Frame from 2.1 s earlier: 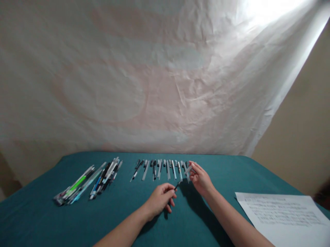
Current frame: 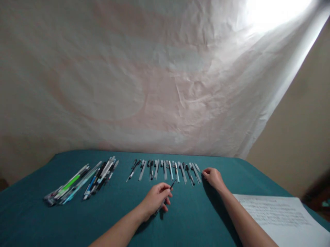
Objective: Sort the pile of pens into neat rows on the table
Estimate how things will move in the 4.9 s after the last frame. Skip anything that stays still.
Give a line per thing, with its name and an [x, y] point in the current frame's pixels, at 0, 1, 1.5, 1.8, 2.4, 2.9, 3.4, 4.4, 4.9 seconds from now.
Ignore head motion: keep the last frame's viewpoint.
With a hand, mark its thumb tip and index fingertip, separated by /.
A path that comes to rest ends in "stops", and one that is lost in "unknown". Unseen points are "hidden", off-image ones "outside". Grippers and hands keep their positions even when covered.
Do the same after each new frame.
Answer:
clear pen barrel: [163, 202] [163, 200] [163, 200] [164, 199] [165, 196] [166, 186] [204, 169] [203, 174] [203, 174]
thin black-tipped ink refill: [171, 186] [171, 185] [191, 170] [204, 173] [204, 174] [204, 178] stops
left hand: [172, 190]/[173, 190] [171, 188]/[172, 189] [172, 189]/[172, 188] [171, 189]/[172, 188] [169, 185]/[170, 184] [164, 177]/[162, 173] [172, 188]/[172, 184] [188, 235]/[196, 228] [165, 243]/[177, 241]
right hand: [203, 172]/[202, 172] [185, 175]/[183, 180] [193, 164]/[191, 166] [204, 169]/[203, 170] [203, 168]/[202, 169] [166, 188]/[166, 188] [203, 169]/[203, 171] [145, 197]/[144, 197] [136, 221]/[134, 223]

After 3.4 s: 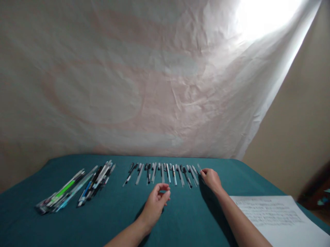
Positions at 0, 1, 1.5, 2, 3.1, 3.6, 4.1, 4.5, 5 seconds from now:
clear gray pen barrel: [110, 172] [110, 172] [110, 172] hidden [155, 196] [156, 200] [152, 205] stops
left hand: [169, 191]/[169, 187] [184, 238]/[192, 231] outside/[173, 245] unknown
right hand: [201, 171]/[201, 173] [141, 201]/[140, 202] [132, 227]/[131, 229] [137, 225]/[135, 231] [161, 184]/[161, 191] [162, 186]/[161, 194] [162, 186]/[161, 192] [163, 185]/[159, 186] [163, 185]/[160, 189]

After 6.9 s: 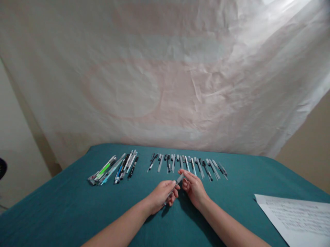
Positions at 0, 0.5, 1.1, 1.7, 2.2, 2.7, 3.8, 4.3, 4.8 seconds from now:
clear gray pen barrel: [170, 195] [171, 195] [167, 197] [158, 189] [157, 190] [133, 178] [149, 186] [156, 191] [136, 170]
frosted gray pen cap: [180, 178] [181, 178] [184, 176] [176, 182] [171, 191] [141, 179] [135, 182] stops
thin black-tipped ink refill: hidden hidden [177, 185] [167, 177] [165, 179] [143, 169] [162, 176] [171, 181] [153, 177]
left hand: [176, 180]/[179, 188] [176, 181]/[180, 190] [176, 186]/[176, 190] [171, 181]/[169, 184] [174, 189]/[172, 189] [144, 179]/[143, 180] [164, 175]/[164, 181] [170, 184]/[170, 188] [149, 158]/[152, 163]
right hand: [185, 172]/[182, 171] [185, 172]/[183, 173] [189, 170]/[187, 168] [181, 176]/[179, 177] [175, 182]/[174, 183] [177, 178]/[175, 183] [175, 180]/[172, 183] [179, 175]/[176, 175] [148, 181]/[153, 180]

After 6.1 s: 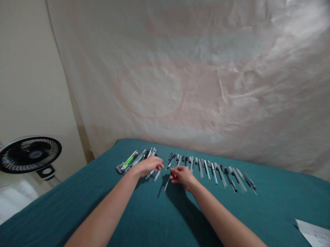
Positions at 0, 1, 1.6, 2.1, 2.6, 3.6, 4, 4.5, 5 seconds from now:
clear gray pen barrel: [151, 173] [162, 180] [159, 182] [160, 181] [160, 181] [160, 181] hidden hidden hidden
thin black-tipped ink refill: [168, 182] [155, 188] [155, 188] [155, 188] [155, 188] [155, 188] [155, 188] hidden hidden
long translucent pen barrel: hidden hidden hidden hidden [147, 157] [159, 150] [190, 161] [178, 193] [167, 199]
small translucent pen cap: hidden hidden hidden hidden hidden hidden [204, 156] [181, 173] [175, 180]
left hand: [165, 164]/[166, 166] [171, 169]/[170, 169] [167, 172]/[165, 172] [154, 161]/[153, 160] [151, 162]/[150, 160] [153, 152]/[154, 152] [178, 165]/[178, 166] [182, 179]/[183, 184] [175, 180]/[176, 184]
right hand: [171, 167]/[172, 172] [165, 178]/[166, 181] [167, 181]/[167, 185] [167, 184]/[164, 184] [168, 185]/[165, 185] [167, 182]/[166, 183] [203, 156]/[197, 155] [181, 169]/[177, 171] [177, 174]/[175, 181]

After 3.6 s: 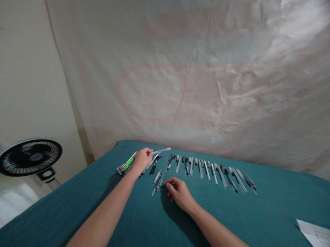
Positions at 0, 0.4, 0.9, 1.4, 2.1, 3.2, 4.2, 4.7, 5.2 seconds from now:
long translucent pen barrel: [159, 152] [189, 162] [178, 194] [167, 201] [164, 200] [164, 202] [177, 194] [160, 173] [160, 174]
small translucent pen cap: hidden [203, 157] [180, 174] [175, 181] [174, 181] [166, 176] [166, 177] hidden hidden
left hand: [152, 153]/[153, 153] [177, 166]/[177, 167] [181, 180]/[183, 185] [174, 181]/[176, 185] [175, 180]/[173, 188] [168, 182]/[170, 186] [176, 187]/[182, 193] [162, 174]/[162, 173] [162, 174]/[163, 174]
right hand: [167, 183]/[165, 184] [202, 156]/[196, 156] [180, 170]/[176, 172] [176, 175]/[174, 183] [175, 176]/[176, 185] [167, 174]/[168, 178] [180, 173]/[179, 178] [181, 173]/[174, 182] [177, 177]/[177, 187]

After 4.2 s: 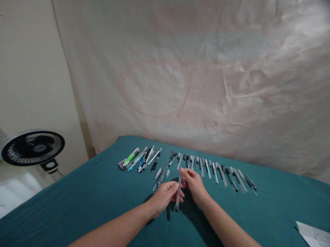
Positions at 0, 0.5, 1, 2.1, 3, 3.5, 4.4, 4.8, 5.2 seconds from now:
long translucent pen barrel: [179, 191] [162, 169] [162, 170] [162, 169] [162, 169] [162, 169] [161, 169] [160, 168] [138, 153]
thin ink refill: hidden hidden hidden hidden hidden hidden hidden [173, 176] [171, 169]
left hand: [178, 183]/[183, 190] [165, 170]/[164, 169] [165, 170]/[165, 170] [163, 170]/[164, 170] [163, 170]/[164, 170] [163, 169]/[164, 170] [160, 168]/[161, 169] [159, 167]/[160, 167] [142, 153]/[143, 154]
right hand: [183, 170]/[181, 175] [183, 170]/[176, 179] [180, 174]/[178, 183] [178, 175]/[175, 178] [178, 174]/[175, 182] [177, 176]/[175, 182] [177, 177]/[175, 176] [177, 179]/[176, 181] [181, 176]/[180, 179]

